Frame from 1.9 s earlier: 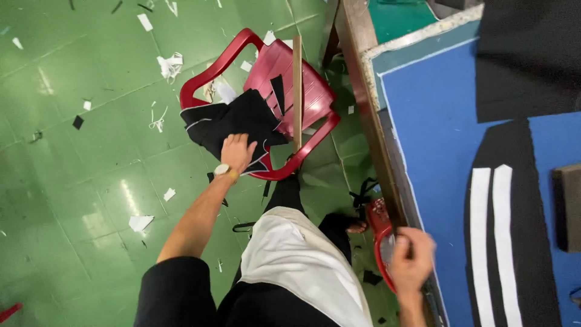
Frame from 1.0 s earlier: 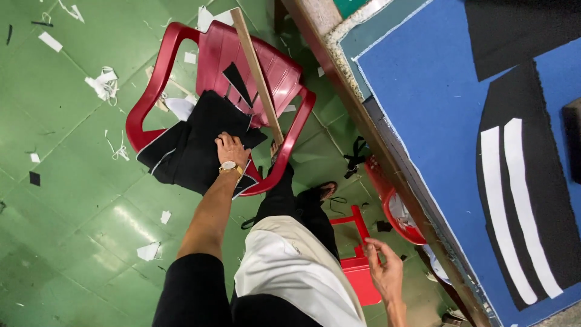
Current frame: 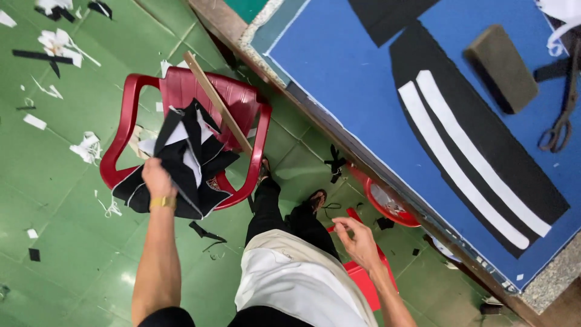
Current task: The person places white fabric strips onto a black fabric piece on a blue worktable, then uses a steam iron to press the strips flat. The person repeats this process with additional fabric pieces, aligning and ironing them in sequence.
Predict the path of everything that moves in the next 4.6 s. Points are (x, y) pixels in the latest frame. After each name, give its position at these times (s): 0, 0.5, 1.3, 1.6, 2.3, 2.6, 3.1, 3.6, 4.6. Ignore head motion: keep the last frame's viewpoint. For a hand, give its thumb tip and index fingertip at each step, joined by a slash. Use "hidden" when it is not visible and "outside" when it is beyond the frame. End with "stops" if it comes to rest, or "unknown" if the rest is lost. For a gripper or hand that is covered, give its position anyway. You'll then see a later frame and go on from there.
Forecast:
black garment panel with white pockets: (184, 156) (223, 239) (280, 291) (346, 276) (467, 264) (480, 229) (462, 198) (454, 192) (440, 189)
left hand: (159, 159)/(162, 159) (146, 266)/(151, 262) outside (287, 281)/(263, 268) (410, 204)/(408, 212) (427, 147)/(435, 145) (436, 110)/(425, 122) (425, 107)/(414, 120) (397, 106)/(388, 114)
right hand: (336, 227)/(330, 222) (313, 219)/(306, 206) (307, 231)/(300, 217) (440, 247)/(433, 237) (556, 308)/(550, 311) (576, 287)/(562, 290) (538, 243)/(531, 245) (524, 234)/(522, 237) (519, 233)/(521, 241)

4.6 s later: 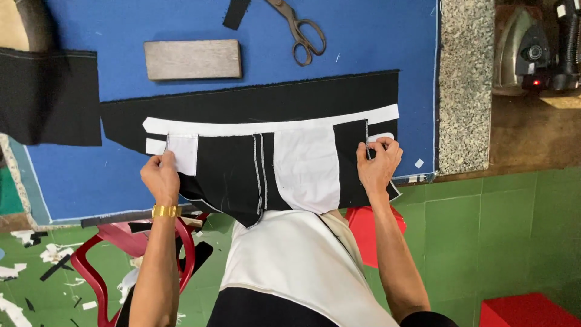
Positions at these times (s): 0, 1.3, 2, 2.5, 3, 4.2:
black garment panel with white pockets: (271, 171) outside (146, 273) (152, 272) stops
left hand: (168, 156)/(172, 166) outside (112, 282)/(113, 284) (184, 278)/(184, 273) (174, 189)/(168, 179) (322, 144)/(310, 121)
right hand: (362, 145)/(368, 151) (231, 244)/(230, 242) (289, 219)/(286, 219) (252, 216)/(252, 214) (322, 220)/(316, 216) (385, 123)/(383, 110)

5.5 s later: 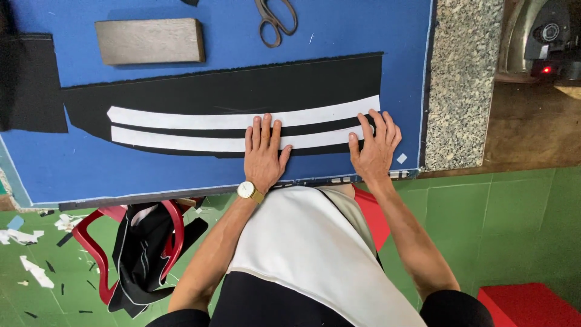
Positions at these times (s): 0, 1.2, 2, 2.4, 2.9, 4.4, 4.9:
large tailor's scissors: (272, 16) (272, 16) (272, 16) (272, 16) (272, 16) (272, 16) (257, 4)
left hand: (292, 145)/(280, 120) (314, 142)/(303, 116) (308, 142)/(301, 119) (308, 145)/(299, 120) (308, 147)/(297, 120) (318, 148)/(308, 119) (313, 148)/(304, 123)
right hand: (351, 133)/(359, 115) (363, 124)/(366, 110) outside/(560, 16) outside (370, 114)/(373, 99) (359, 92)/(353, 85) (270, 32)/(257, 23)

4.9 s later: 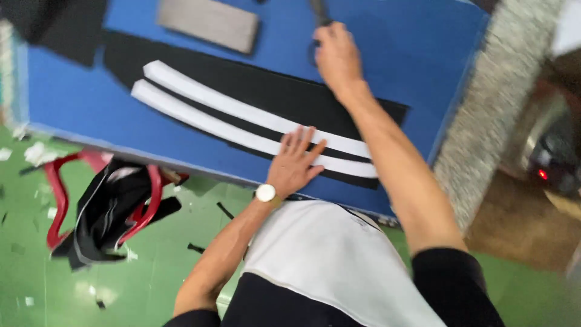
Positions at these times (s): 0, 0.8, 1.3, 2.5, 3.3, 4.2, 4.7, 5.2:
large tailor's scissors: (322, 23) (398, 211) (372, 218) (441, 60) (448, 68) stops
left hand: (324, 167)/(325, 141) (324, 167)/(327, 138) (324, 168)/(329, 138) (329, 165)/(330, 138) (330, 167)/(332, 137) stops
right hand: (325, 51)/(317, 39) (395, 235)/(386, 219) (364, 246)/(363, 233) (429, 81)/(447, 63) (403, 243)/(404, 242) (546, 169)/(565, 162) (416, 189)/(419, 188) outside

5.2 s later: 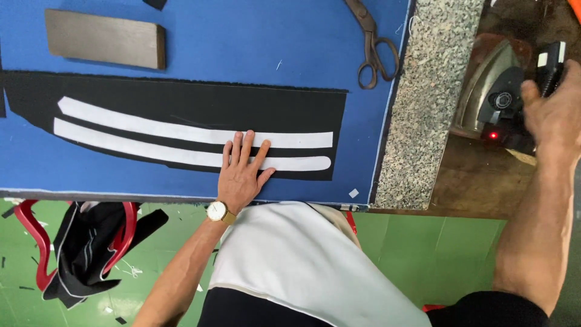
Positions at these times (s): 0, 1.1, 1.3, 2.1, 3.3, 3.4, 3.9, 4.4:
steam iron: (508, 98) (424, 160) (359, 160) (347, 151) (331, 147) (322, 146) (268, 139) (305, 152)
left hand: (276, 167)/(269, 139) (275, 171)/(267, 143) (275, 172)/(269, 142) (273, 171)/(268, 142) (252, 170)/(243, 141) (252, 171)/(243, 141) (219, 161)/(200, 133) (220, 162)/(202, 133)
right hand: (529, 80)/(570, 58) (411, 149)/(427, 131) (337, 160)/(352, 143) (321, 162)/(335, 150) (305, 162)/(320, 148) (293, 164)/(309, 148) (234, 164)/(250, 147) (277, 172)/(295, 159)

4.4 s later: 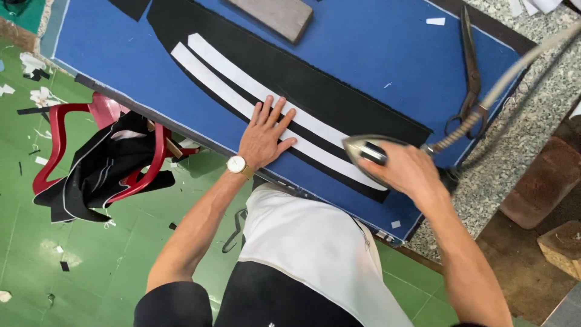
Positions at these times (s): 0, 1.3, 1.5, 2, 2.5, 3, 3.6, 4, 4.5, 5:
steam iron: (390, 162) (319, 118) (317, 116) (295, 104) (271, 88) (242, 64) (219, 47) (212, 39) (209, 35) (204, 23)
white strip with pointed end: (286, 107) (286, 107) (286, 107) (286, 107) (286, 107) (312, 122) (304, 114) (290, 104) (279, 95) (232, 41)
left hand: (299, 141)/(297, 110) (271, 128)/(272, 97) (269, 127)/(270, 96) (254, 114)/(251, 81) (240, 101)/(232, 68) (197, 49)/(197, 32) (201, 35)/(196, 37) (198, 33)/(194, 37) (198, 35)/(194, 38) (144, 16)/(136, 15)
right hand: (363, 166)/(378, 163) (293, 124)/(310, 116) (290, 123)/(308, 114) (267, 107)/(285, 99) (241, 87)/(260, 80) (206, 61)/(229, 58) (186, 46)/(209, 44) (180, 38)/(203, 39) (177, 34)/(202, 36) (168, 22)/(194, 24)

